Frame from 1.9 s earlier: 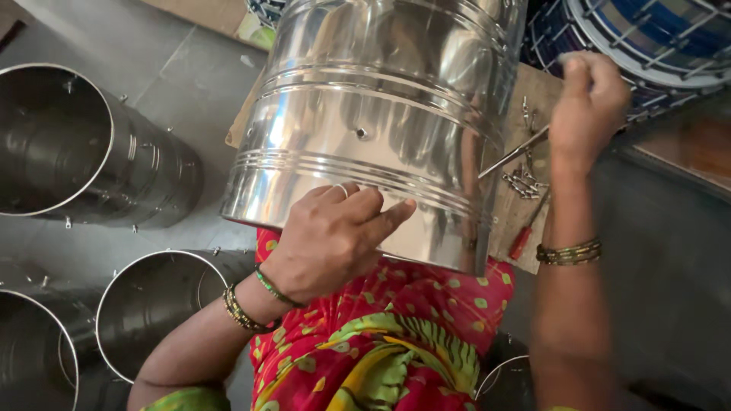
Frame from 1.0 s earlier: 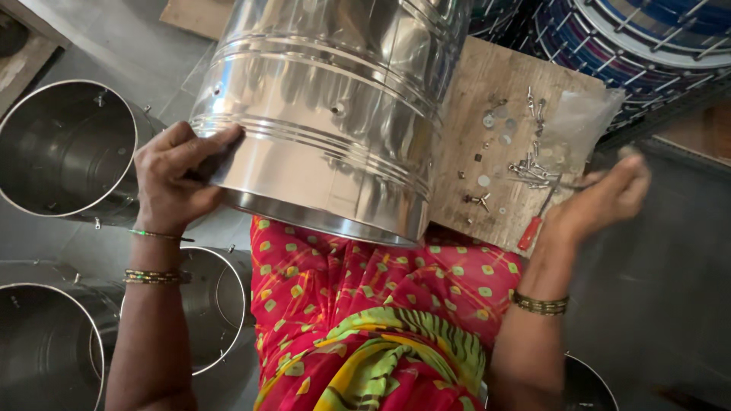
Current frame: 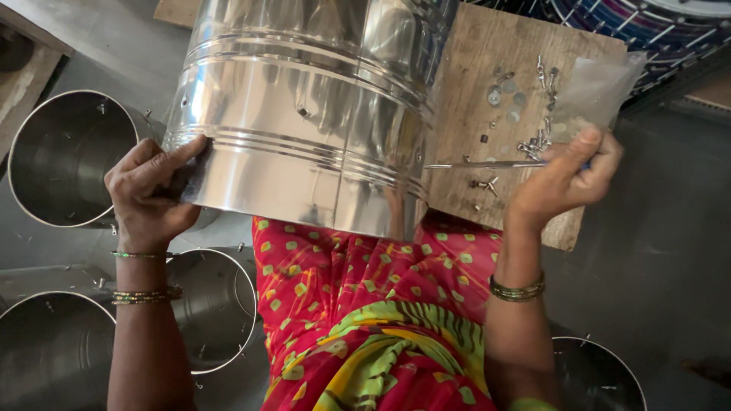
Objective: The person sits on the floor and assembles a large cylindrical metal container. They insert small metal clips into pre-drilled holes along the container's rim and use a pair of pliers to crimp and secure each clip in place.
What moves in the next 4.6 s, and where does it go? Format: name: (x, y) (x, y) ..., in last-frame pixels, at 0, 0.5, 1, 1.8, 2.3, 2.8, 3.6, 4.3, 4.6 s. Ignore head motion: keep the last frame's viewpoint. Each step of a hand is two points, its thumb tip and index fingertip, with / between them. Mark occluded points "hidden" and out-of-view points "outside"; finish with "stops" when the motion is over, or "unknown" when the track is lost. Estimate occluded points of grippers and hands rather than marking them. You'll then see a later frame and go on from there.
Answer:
large shiny steel cylinder: (311, 114) (309, 114) (317, 108) (306, 114) (311, 115) (309, 117) (336, 120) (332, 125) (335, 125)
blue-handled scissors: (514, 164) (497, 165) (480, 187) (422, 169) (503, 178) (545, 157) (523, 198) (516, 197) (520, 191)
left hand: (196, 187)/(195, 140) (205, 183)/(201, 139) (224, 189)/(218, 138) (234, 188)/(228, 140) (231, 181)/(223, 140) (260, 181)/(258, 136) (326, 193)/(350, 138) (313, 196)/(356, 164) (336, 219)/(368, 173)
right hand: (595, 134)/(578, 130) (547, 147)/(542, 136) (496, 175)/(505, 158) (420, 191)/(410, 178) (596, 162)/(566, 171) (618, 153)/(615, 154) (522, 210)/(548, 196) (516, 218)/(527, 202) (521, 214)/(538, 198)

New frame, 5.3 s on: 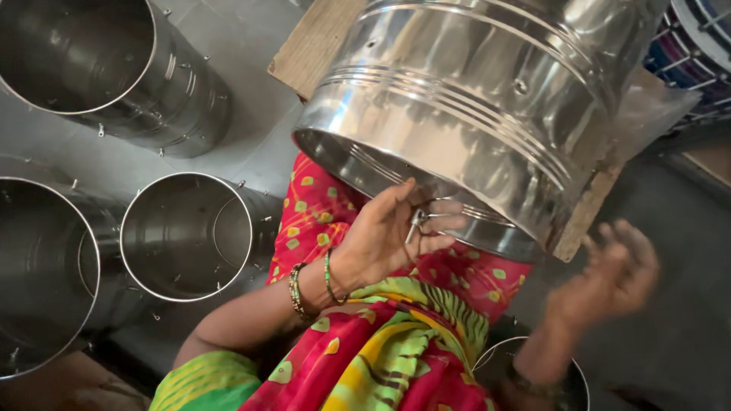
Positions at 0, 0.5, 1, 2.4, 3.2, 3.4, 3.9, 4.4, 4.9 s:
large shiny steel cylinder: (474, 114) (462, 118) (454, 114) (480, 120) (475, 115) (477, 123) (478, 118) (490, 126) (497, 105)
small metal eyelet clip: (415, 226) (423, 250) (450, 261) (565, 124) (549, 117) (549, 117) (549, 117) (549, 117) (556, 103)
left hand: (407, 182)/(445, 192) (402, 186)/(458, 209) (431, 228)/(457, 241) (409, 231)/(425, 237) (403, 224)/(424, 222) (420, 231)/(437, 216) (412, 243)/(419, 216) (431, 269)/(431, 217) (567, 120)/(560, 90)
right hand: (612, 247)/(627, 238) (431, 261)/(428, 233) (462, 271)/(465, 250) (583, 126)/(589, 115) (510, 268)/(505, 244) (420, 274)/(421, 249) (425, 251)/(427, 234) (446, 249)/(442, 233) (497, 179)/(508, 158)

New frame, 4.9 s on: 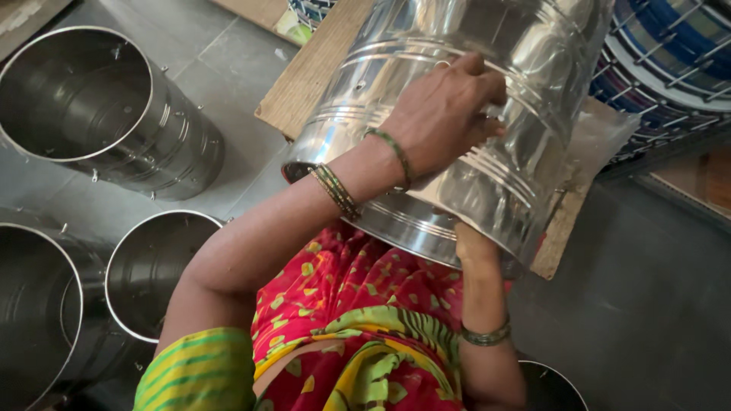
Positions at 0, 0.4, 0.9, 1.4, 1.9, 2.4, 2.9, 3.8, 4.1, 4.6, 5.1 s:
large shiny steel cylinder: (451, 120) (447, 113) (450, 119) (446, 117) (443, 119) (437, 115) (436, 113) (434, 113) (434, 111) (438, 112) (440, 101)
small metal eyelet clip: (491, 112) (499, 123) (503, 129) (487, 119) (484, 119) (479, 118) (479, 117) (478, 118) (477, 116) hidden hidden
left hand: (502, 126)/(493, 101) (500, 134)/(489, 109) (504, 141)/(498, 114) (491, 134)/(478, 108) (487, 133)/(478, 106) (481, 132)/(474, 105) stops
right hand: (461, 189)/(470, 170) (485, 180)/(507, 171) (483, 184)/(505, 174) (475, 185)/(497, 176) (473, 184)/(496, 174) (473, 181)/(496, 172) (465, 180)/(489, 169) (460, 175)/(486, 162) (458, 176)/(485, 162) (454, 167)/(480, 148) (451, 155)/(476, 130)

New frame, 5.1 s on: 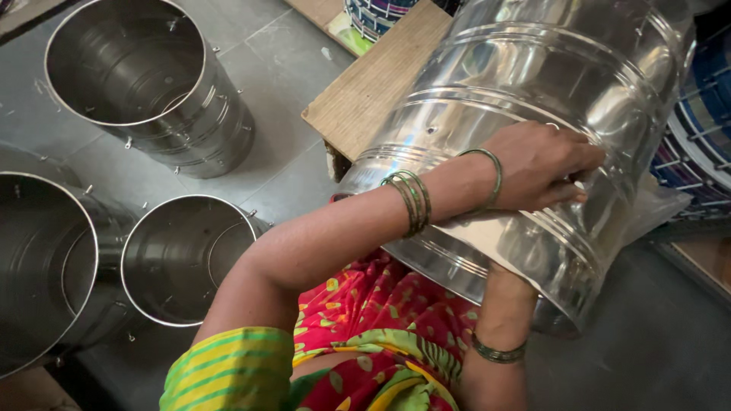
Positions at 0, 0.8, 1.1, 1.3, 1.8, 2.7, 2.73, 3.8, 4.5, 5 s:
right hand: (516, 205)/(551, 187) (508, 213)/(532, 201) (503, 220)/(526, 209) (499, 221)/(519, 212) (512, 225)/(523, 211) (511, 224)/(525, 207) (511, 223)/(525, 207) (512, 222)/(525, 210) (508, 223)/(522, 211) (502, 227)/(518, 215)

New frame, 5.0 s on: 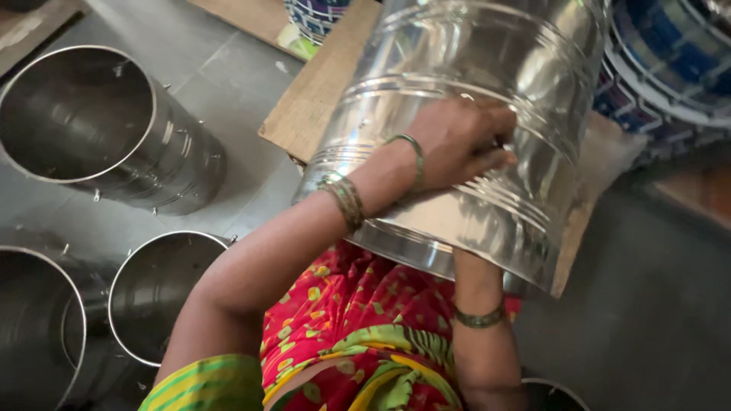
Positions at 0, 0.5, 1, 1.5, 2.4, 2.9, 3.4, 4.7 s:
large shiny steel cylinder: (457, 131) (461, 145) (459, 144) (456, 145) (424, 139) (445, 154) (455, 163) (470, 179)
small metal eyelet clip: hidden (513, 151) (511, 151) (459, 135) (336, 161) stops
left hand: (513, 162)/(496, 141) (514, 163)/(499, 145) (513, 163)/(498, 146) (469, 155)/(467, 109) (309, 192)/(315, 130) (353, 245)/(343, 168) (373, 260)/(363, 170) (443, 345)/(448, 237)
right hand: (463, 199)/(475, 184) (454, 202)/(468, 189) (451, 203)/(466, 189) (453, 250)/(441, 247) (489, 270)/(505, 246) (515, 302)/(542, 272) (504, 313)/(529, 297) (565, 224)/(566, 218)

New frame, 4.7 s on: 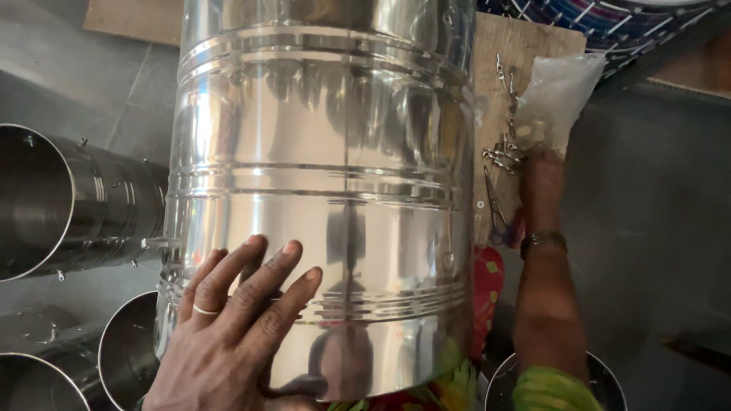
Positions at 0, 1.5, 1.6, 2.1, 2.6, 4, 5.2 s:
large shiny steel cylinder: (322, 194) (204, 186) (207, 184) (203, 180) (202, 184) (210, 186) (208, 188)
small metal eyelet clip: hidden (330, 285) (329, 283) (308, 283) (316, 296) (319, 293) (262, 273)
small screw with washer: hidden (373, 268) (368, 269) (339, 274) hidden (361, 281) (401, 258)
left hand: (329, 404)/(309, 275) (284, 320)/(285, 285) (290, 318)/(289, 283) (291, 317)/(280, 278) (292, 326)/(280, 289) (291, 327)/(277, 294) (263, 302)/(257, 276)
right hand: (528, 161)/(528, 154) (380, 265)/(366, 251) (365, 269)/(361, 261) (360, 283)/(351, 270) (363, 282)/(353, 270) (378, 288)/(364, 267) (395, 262)/(396, 257)

